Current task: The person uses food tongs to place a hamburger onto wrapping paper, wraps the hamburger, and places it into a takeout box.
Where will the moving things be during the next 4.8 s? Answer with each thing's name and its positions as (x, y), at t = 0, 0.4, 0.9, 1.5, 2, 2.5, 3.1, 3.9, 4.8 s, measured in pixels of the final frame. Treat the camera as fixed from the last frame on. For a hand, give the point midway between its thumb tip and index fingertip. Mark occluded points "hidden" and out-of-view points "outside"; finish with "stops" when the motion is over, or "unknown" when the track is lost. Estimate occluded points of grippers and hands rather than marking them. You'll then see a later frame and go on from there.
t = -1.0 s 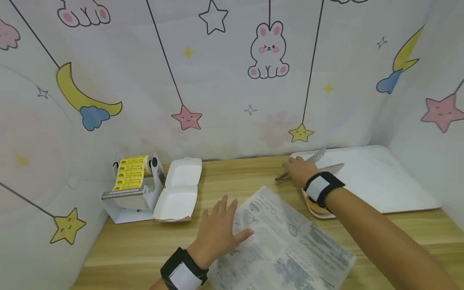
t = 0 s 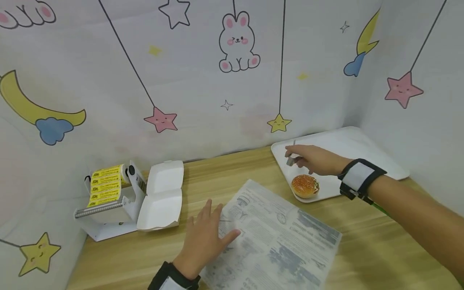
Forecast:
metal food tongs: (293, 156) (320, 164) (325, 167) (336, 176) (337, 196) (336, 192) (301, 241) (335, 173) (341, 172)
sesame bun hamburger: (304, 186) (304, 186) (304, 186) (304, 186) (306, 185) (304, 178) (265, 235) (266, 241) (266, 241)
left hand: (226, 216) (226, 218) (212, 222) (204, 226) (201, 228) (203, 226) (203, 226) (210, 225) (210, 225)
right hand: (287, 161) (318, 165) (328, 166) (343, 183) (341, 203) (344, 203) (315, 245) (345, 188) (345, 184)

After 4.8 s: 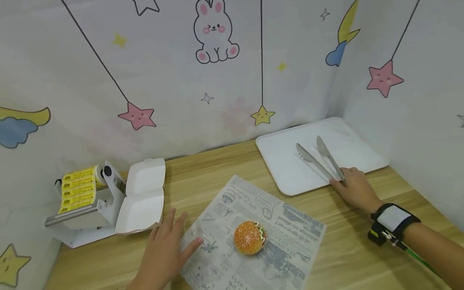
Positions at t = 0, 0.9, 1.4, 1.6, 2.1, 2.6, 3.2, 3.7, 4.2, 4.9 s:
newsprint wrapping paper: (251, 242) (251, 242) (249, 239) (250, 239) (248, 244) (260, 248) (259, 250) (256, 250) stops
left hand: (192, 224) (237, 181) (235, 186) (236, 185) (242, 196) (243, 261) (251, 237) (248, 238) stops
right hand: (328, 176) (290, 243) (289, 244) (289, 244) (289, 243) (289, 243) (289, 242) (279, 259) (270, 274) (271, 268)

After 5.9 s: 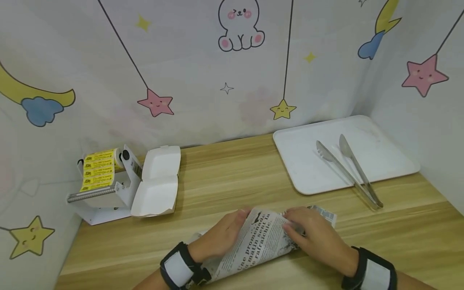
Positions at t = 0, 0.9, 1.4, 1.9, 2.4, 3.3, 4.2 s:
newsprint wrapping paper: (261, 241) (262, 246) (262, 247) (268, 241) (275, 242) (277, 239) (277, 235)
left hand: (252, 210) (253, 208) (253, 220) (258, 236) (260, 241) (260, 239) (262, 234)
right hand: (277, 223) (265, 234) (263, 234) (272, 215) (292, 212) unknown

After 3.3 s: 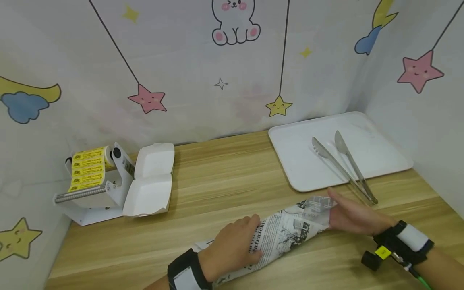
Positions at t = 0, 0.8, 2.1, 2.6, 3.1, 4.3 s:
newsprint wrapping paper: (273, 238) (273, 233) (272, 232) (267, 233) (264, 235) (263, 239)
left hand: (256, 238) (258, 232) (259, 232) (261, 230) (258, 233) (253, 217)

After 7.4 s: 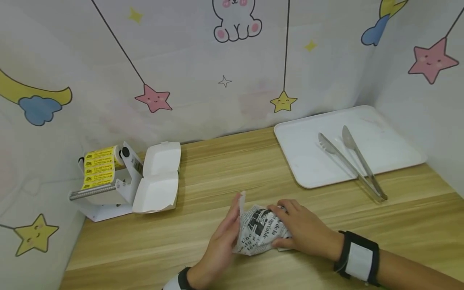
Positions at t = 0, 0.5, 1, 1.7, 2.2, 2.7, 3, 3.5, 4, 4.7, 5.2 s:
newsprint wrapping paper: (260, 230) (270, 222) (275, 225) (276, 228) (274, 228) (273, 227) (273, 228) (272, 230) (270, 230) (265, 231) (264, 231)
left hand: (238, 203) (260, 217) (270, 220) (268, 222) (268, 222) (266, 221) (267, 224) (262, 226) (263, 223) (166, 177) (89, 201)
right hand: (264, 223) (269, 228) (270, 219) (275, 212) (272, 222) (276, 228) (270, 218) (270, 223) (271, 226) stops

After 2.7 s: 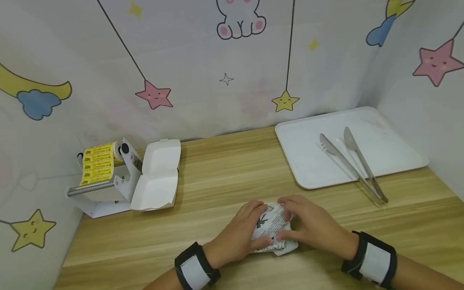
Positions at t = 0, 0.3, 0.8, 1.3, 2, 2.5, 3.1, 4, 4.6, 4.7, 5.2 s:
newsprint wrapping paper: (273, 228) (272, 228) (272, 230) (270, 230) (264, 231) stops
yellow sticker label: hidden hidden hidden hidden (92, 181) (92, 181) (92, 181) (92, 181) (88, 189) (86, 189) (159, 184)
left hand: (266, 221) (266, 224) (262, 226) (263, 223) (165, 175) (87, 197) (93, 195) (91, 205) (79, 192) (77, 191) (153, 178)
right hand: (276, 228) (270, 219) (270, 223) stops

